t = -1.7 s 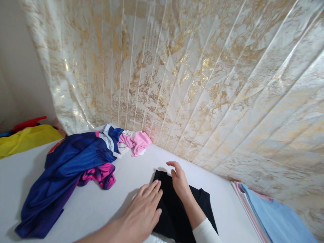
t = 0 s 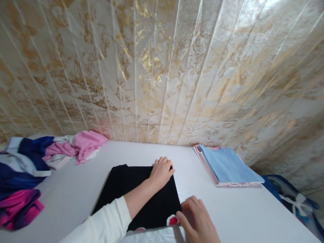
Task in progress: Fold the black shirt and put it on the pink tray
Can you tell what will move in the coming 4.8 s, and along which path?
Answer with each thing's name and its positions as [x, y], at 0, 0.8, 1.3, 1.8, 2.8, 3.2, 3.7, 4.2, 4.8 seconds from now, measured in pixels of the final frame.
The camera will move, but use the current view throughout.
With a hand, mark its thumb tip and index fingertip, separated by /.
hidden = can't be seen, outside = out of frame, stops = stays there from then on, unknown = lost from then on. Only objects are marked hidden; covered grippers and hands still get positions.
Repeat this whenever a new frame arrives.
black shirt: [141, 198] [140, 196] [140, 198] [134, 200] [136, 200] [136, 202] [140, 202] [136, 202] [135, 202]
left hand: [174, 169]/[172, 169] [174, 168]/[171, 168] [148, 191]/[158, 174] [117, 223]/[124, 193] [89, 211]/[92, 220] [101, 199]/[98, 202] [107, 199]/[102, 203] [105, 198]/[100, 194] [92, 216]/[87, 233]
right hand: [179, 210]/[181, 214] [173, 215]/[174, 190] [167, 208]/[170, 185] [142, 182]/[141, 166] [120, 168]/[116, 167] [160, 176]/[160, 170] [170, 186]/[173, 184] [162, 182]/[159, 172] [112, 169]/[114, 173]

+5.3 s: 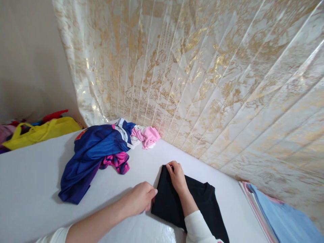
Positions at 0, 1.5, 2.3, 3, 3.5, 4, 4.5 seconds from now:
left hand: [161, 190]/[149, 207] [162, 207]/[170, 187] [176, 195]/[175, 177] [168, 187]/[172, 172] [217, 194]/[219, 188] [213, 189]/[215, 188] [212, 189]/[214, 188]
right hand: [168, 164]/[167, 168] [167, 164]/[167, 166] [201, 209]/[200, 193] [230, 225]/[229, 237] [226, 227]/[226, 231] [226, 221]/[223, 214] [227, 223]/[225, 221]

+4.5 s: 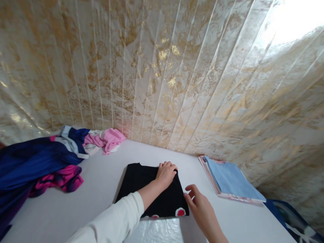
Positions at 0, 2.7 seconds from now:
black shirt: [152, 190] [240, 176]
right hand: [185, 195]/[185, 194] [219, 171]/[221, 174]

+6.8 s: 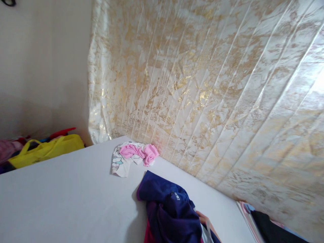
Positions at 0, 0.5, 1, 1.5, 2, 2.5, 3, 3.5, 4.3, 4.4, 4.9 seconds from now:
blue and magenta gradient shirt: hidden [185, 231] [194, 227] [174, 207] [158, 214] [192, 172] [258, 144] [194, 180] [175, 222] [176, 228] [175, 223]

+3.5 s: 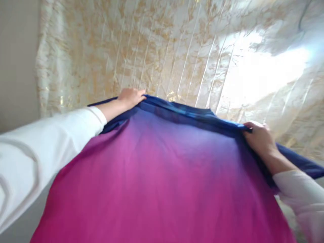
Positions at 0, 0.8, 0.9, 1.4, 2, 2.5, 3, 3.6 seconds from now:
blue and magenta gradient shirt: [167, 175] [155, 222] [157, 227] [158, 224] [155, 221] [159, 226] [160, 233] [158, 234]
left hand: [146, 99]/[142, 96] [140, 205]/[145, 193] [139, 204]/[143, 190] [146, 185]/[147, 176] [137, 197]/[142, 186] [120, 221]/[127, 202] [117, 223]/[125, 201] [117, 222]/[126, 202]
right hand: [242, 128]/[239, 127] outside/[182, 223] [188, 242]/[188, 218] [193, 192]/[194, 186] [178, 222]/[176, 202] outside/[189, 221] outside outside

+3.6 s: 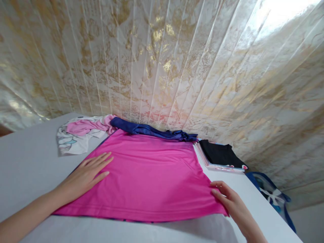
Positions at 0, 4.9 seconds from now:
blue and magenta gradient shirt: [147, 175] [144, 164]
right hand: [210, 190]/[207, 189] [184, 137]/[184, 140]

